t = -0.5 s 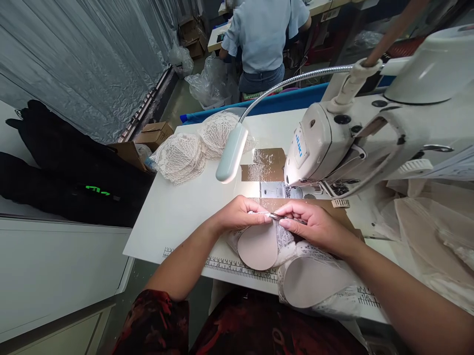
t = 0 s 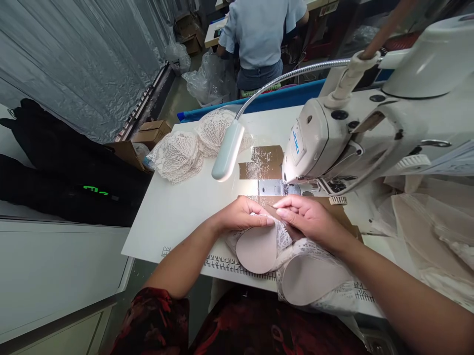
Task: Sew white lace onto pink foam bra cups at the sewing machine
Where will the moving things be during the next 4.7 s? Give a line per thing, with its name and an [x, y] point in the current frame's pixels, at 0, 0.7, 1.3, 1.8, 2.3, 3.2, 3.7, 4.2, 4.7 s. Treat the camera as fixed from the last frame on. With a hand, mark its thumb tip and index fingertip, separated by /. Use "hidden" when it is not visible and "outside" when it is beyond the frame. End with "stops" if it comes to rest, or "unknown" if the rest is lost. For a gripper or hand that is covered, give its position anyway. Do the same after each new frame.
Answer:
pink foam bra cup with white lace: [261, 247] [270, 222] [274, 213] [272, 204] [270, 198] [261, 189] [192, 221] [171, 152] [177, 154]
pink foam bra cup with white lace: [313, 277] [313, 277] [313, 277] [313, 277] [313, 277] [308, 272] [219, 220] [217, 134] [228, 131]
small metal thread snips: [278, 210] [301, 211] [292, 212] [291, 211] [292, 213] [344, 259] [236, 207] [339, 223] outside
left hand: [275, 222]/[268, 227] [261, 192]/[255, 197] [281, 216]/[279, 200] [278, 212]/[285, 190] [278, 209]/[288, 198] [272, 199]/[277, 186] [195, 207]/[192, 209] [189, 163]/[180, 147] [242, 222]/[247, 207]
right hand: [276, 212]/[271, 211] [292, 211]/[300, 215] [299, 214]/[285, 206] [301, 214]/[288, 201] [299, 213]/[288, 205] [322, 265]/[335, 271] [230, 208]/[221, 206] [232, 168]/[218, 157] [461, 240]/[451, 217]

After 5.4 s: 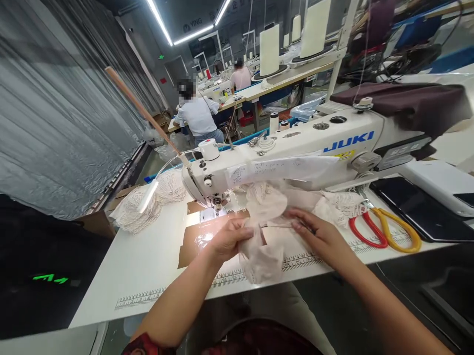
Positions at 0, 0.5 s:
small metal thread snips: [302, 223] [283, 239]
sheer pale pink fabric piece: [261, 252] [166, 280]
left hand: [254, 231]/[255, 235] [164, 264]/[174, 253]
right hand: [291, 224]/[284, 214] [277, 238]/[265, 229]

